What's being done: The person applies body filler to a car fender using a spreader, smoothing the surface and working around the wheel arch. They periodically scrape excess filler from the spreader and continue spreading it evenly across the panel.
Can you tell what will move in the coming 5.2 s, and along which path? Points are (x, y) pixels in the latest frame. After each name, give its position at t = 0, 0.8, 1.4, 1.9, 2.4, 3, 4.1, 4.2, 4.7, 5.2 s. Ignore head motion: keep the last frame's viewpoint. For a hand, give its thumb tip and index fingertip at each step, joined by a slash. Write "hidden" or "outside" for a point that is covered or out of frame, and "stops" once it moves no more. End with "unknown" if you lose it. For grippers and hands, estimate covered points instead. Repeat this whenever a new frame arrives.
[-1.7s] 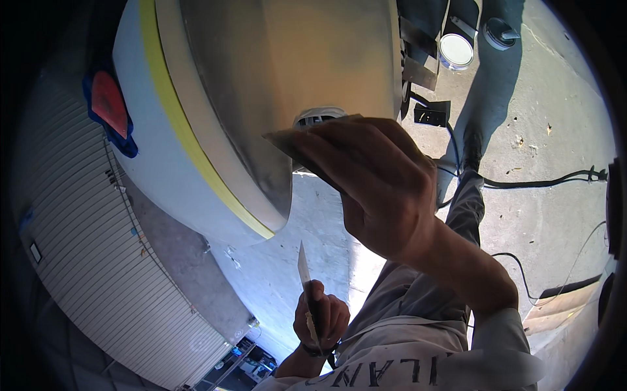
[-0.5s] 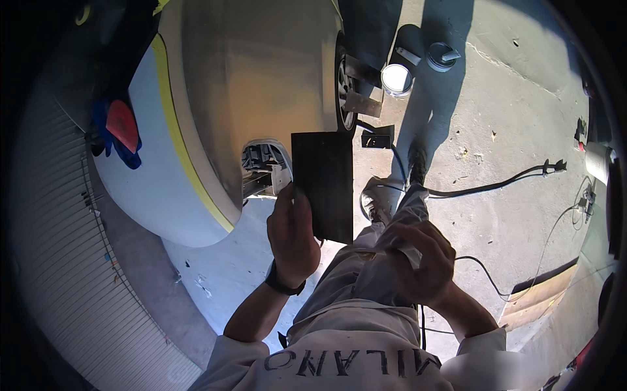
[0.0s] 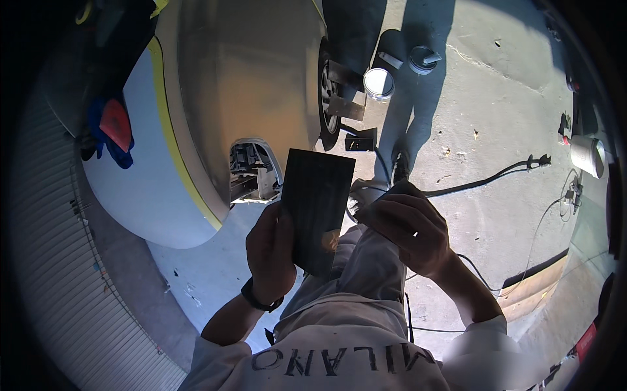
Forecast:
metal filler spreader: (390, 207) (258, 73) (251, 86) (274, 128) (249, 84) (278, 143) (260, 135) (264, 146) (295, 84) (262, 152)
metal plate with a blob of filler: (316, 210) (106, 161) (82, 144) (81, 139) (83, 140) (84, 137) (84, 135) (80, 136) (98, 161) (82, 137)
left hand: (281, 209)/(291, 195) (115, 144)/(101, 143) (99, 162)/(95, 144) (103, 151)/(96, 146) (100, 161)/(103, 147) (104, 156)/(96, 141) (92, 156)/(98, 138) (91, 155)/(99, 143) (92, 160)/(108, 156) (87, 156)/(104, 148)
right hand: (379, 235)/(371, 221) (267, 82)/(248, 68) (264, 87)/(242, 76) (273, 142)/(261, 128) (259, 82)/(238, 75) (275, 159)/(262, 152) (264, 146)/(248, 139) (266, 160)/(252, 152) (300, 93)/(293, 81) (264, 165)/(252, 148)

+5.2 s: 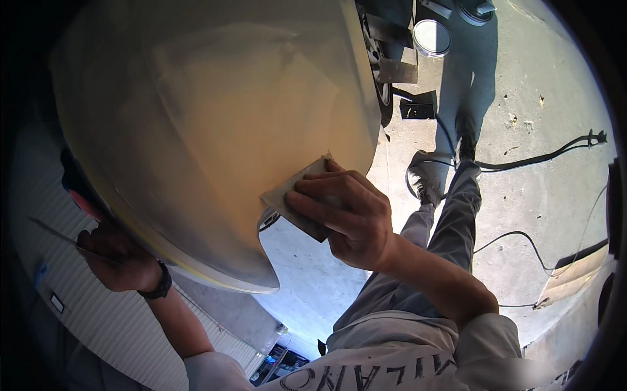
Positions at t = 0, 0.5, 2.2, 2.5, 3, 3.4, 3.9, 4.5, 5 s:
metal filler spreader: (309, 195) (317, 54) (357, 95) (298, 183) (368, 110) (344, 108) (356, 93) (349, 99) (380, 148)
left hand: (85, 257)/(99, 235) (88, 257)/(106, 241) (91, 258)/(99, 236) (87, 261)/(98, 245) (85, 256)/(95, 239) (89, 260)/(91, 235) (102, 259)/(92, 238) (93, 264)/(91, 238) (82, 255)/(102, 241)
right hand: (314, 209)/(292, 197) (336, 66)/(316, 46) (368, 105)/(361, 91) (322, 191)/(300, 164) (378, 117)/(372, 111) (354, 118)/(340, 98) (358, 104)/(351, 89) (356, 110)/(345, 98) (380, 160)/(368, 144)

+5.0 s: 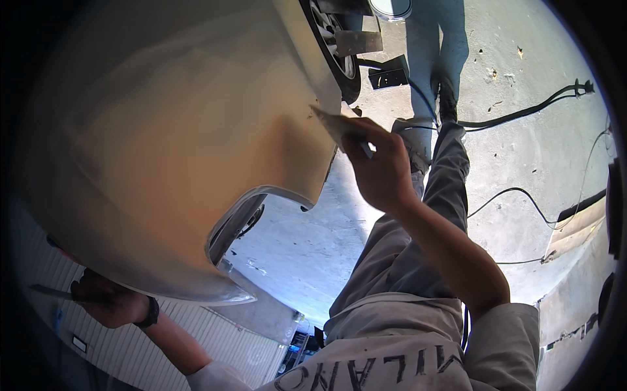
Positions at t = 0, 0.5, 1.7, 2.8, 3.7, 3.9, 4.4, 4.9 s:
metal filler spreader: (339, 129) (301, 139) (278, 206) (286, 219) (278, 204) (340, 170) (326, 137) (344, 184)
left hand: (80, 299)/(95, 281) (80, 299)/(93, 282) (78, 298)/(90, 290) (79, 299)/(81, 275) (76, 297)/(85, 281) (77, 296)/(85, 276) (79, 293)/(80, 278) (69, 297)/(84, 287)
right hand: (341, 143)/(325, 127) (309, 151)/(291, 126) (297, 210)/(268, 195) (305, 221)/(287, 197) (299, 211)/(275, 192) (339, 178)/(327, 161) (336, 151)/(320, 130) (338, 189)/(326, 171)

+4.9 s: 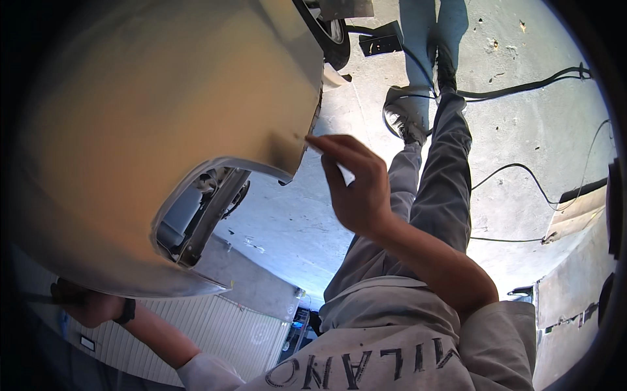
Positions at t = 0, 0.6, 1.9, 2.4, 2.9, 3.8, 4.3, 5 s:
metal filler spreader: (326, 152) (290, 144) (287, 182) (325, 89) (306, 133) (316, 103) (376, 174) (469, 236)
metal plate with a blob of filler: (47, 298) (54, 307) (53, 303) (54, 306) (58, 309) (58, 308) (69, 279) (433, 148)
left hand: (59, 300)/(71, 287) (63, 303)/(63, 282) (62, 301)/(57, 280) (62, 294)/(57, 282) (63, 300)/(55, 286) (67, 296)/(58, 283) (66, 275)/(67, 259) (411, 188)/(436, 173)
right hand: (320, 159)/(305, 138) (302, 167)/(287, 138) (305, 192)/(288, 170) (335, 99)/(320, 87) (309, 148)/(295, 120) (324, 115)/(307, 97) (375, 188)/(365, 166) (482, 285)/(464, 292)

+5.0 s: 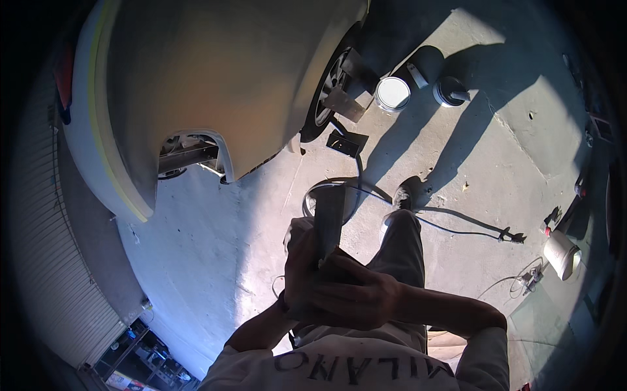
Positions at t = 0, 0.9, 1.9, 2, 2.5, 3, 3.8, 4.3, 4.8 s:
metal filler spreader: (328, 274) (316, 178) (260, 174) (268, 167) (306, 157) (330, 164) (354, 142) (385, 165) (395, 147)
metal plate with a blob of filler: (329, 220) (309, 193) (317, 183) (317, 184) (317, 180) (308, 181) (334, 174) (345, 159) (363, 159)
left hand: (301, 237)/(323, 236) (297, 203)/(306, 201) (305, 192)/(312, 188) (305, 193)/(312, 188) (306, 190)/(313, 186) (300, 189)/(309, 189) (320, 183)/(323, 174) (336, 168)/(336, 159) (346, 169)/(349, 154)
right hand: (329, 315)/(313, 309) (325, 184)/(309, 186) (264, 163)/(236, 180) (273, 157)/(247, 170) (320, 154)/(303, 160) (342, 171)/(325, 177) (349, 144)/(342, 119) (387, 169)/(382, 160) (399, 166)/(390, 170)

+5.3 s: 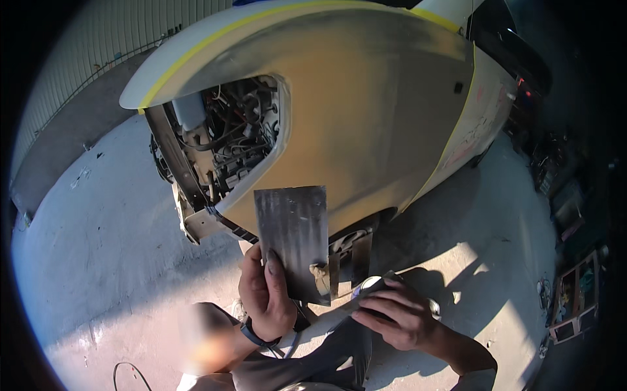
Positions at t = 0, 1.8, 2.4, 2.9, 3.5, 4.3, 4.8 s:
metal filler spreader: (367, 298) (335, 105) (336, 81) (335, 81) (333, 122) (352, 97) (354, 159)
metal plate with a blob of filler: (295, 242) (286, 264) (298, 260) (298, 258) (277, 248) (260, 236) (245, 230)
left hand: (270, 264)/(276, 242) (273, 292)/(254, 271) (262, 274)/(262, 255) (260, 274)/(264, 258) (253, 267)/(253, 240) (221, 256)/(227, 232) (219, 246)/(228, 218)
right hand: (373, 318)/(360, 311) (322, 132)/(305, 117) (324, 117)/(305, 103) (326, 114)/(305, 100) (332, 162)/(315, 142) (342, 129)/(326, 120) (351, 183)/(339, 153)

